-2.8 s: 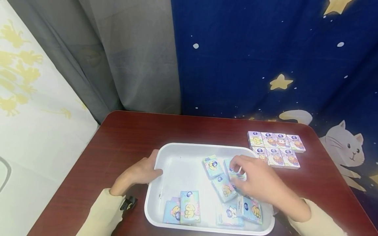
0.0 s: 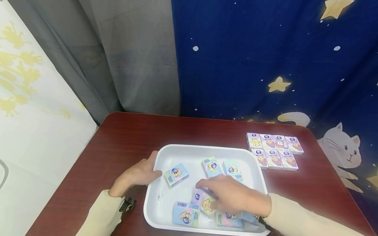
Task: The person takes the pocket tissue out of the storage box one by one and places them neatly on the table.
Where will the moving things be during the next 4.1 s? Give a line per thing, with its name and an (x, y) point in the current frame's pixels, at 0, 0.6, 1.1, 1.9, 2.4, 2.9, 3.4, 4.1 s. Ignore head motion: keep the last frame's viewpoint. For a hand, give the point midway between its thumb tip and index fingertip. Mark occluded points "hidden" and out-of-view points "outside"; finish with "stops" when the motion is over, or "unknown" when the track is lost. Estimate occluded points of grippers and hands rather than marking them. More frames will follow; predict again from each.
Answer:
blue tissue pack with pink corner: (186, 215) (187, 206) stops
purple tissue pack: (204, 202) (218, 184) (234, 174) (272, 165) (299, 159) (308, 161) (304, 162) (302, 161)
right hand: (200, 198) (215, 179) (234, 170) (274, 162) (301, 159) (310, 158) (310, 162) (310, 164)

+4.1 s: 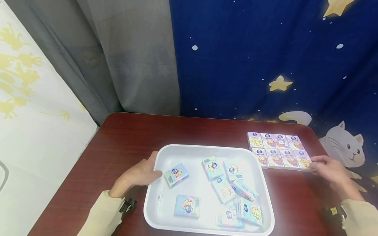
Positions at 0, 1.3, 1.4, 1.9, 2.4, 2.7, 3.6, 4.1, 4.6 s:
blue tissue pack with yellow cartoon: (251, 211) (251, 211) (251, 211) (246, 212) (245, 213) (245, 213) (239, 204) (254, 194) (275, 185)
right hand: (311, 163) (240, 183) (236, 190) (232, 211) (236, 207) (238, 211) (234, 198) (252, 187) (276, 180)

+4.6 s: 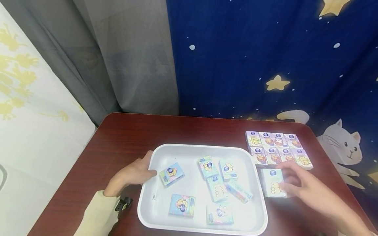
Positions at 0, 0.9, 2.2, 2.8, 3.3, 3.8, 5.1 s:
blue tissue pack with yellow cartoon: (273, 183) (267, 181) (265, 178) stops
right hand: (275, 178) (265, 175) (266, 173) (264, 170) (248, 177) (228, 193) (236, 182)

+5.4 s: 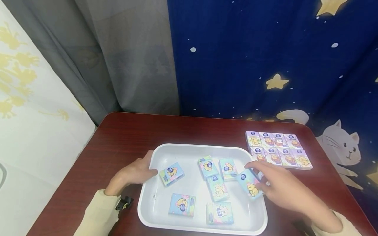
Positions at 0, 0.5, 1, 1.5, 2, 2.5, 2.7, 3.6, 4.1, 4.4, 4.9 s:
blue tissue pack with yellow cartoon: (250, 184) (265, 179) (282, 177) (282, 179) (282, 178) (281, 177) stops
right hand: (246, 178) (262, 173) (284, 171) (285, 174) (284, 175) (284, 175) (284, 175) (283, 170) (262, 165) (240, 172) (212, 207)

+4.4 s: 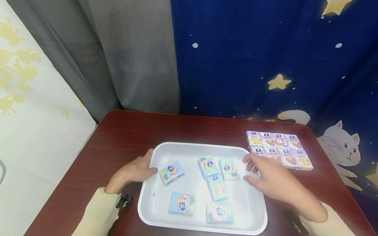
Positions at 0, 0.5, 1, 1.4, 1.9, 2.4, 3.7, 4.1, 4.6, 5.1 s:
blue tissue pack with white cartoon: (219, 212) (219, 212) (218, 213) (216, 214) (216, 216) (216, 209) (249, 176) (256, 169) (275, 167) (296, 173)
right hand: (240, 172) (212, 206) (209, 210) (208, 211) (205, 214) (210, 208) (244, 169) (254, 163) (276, 161) (296, 168)

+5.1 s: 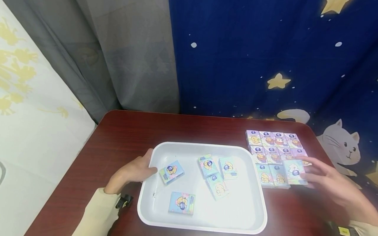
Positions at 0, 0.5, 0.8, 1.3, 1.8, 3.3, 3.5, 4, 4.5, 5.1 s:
right hand: (295, 167) (298, 173) (300, 173) (300, 173) (301, 174) (212, 176) (211, 176) (210, 179) (206, 184) (212, 183)

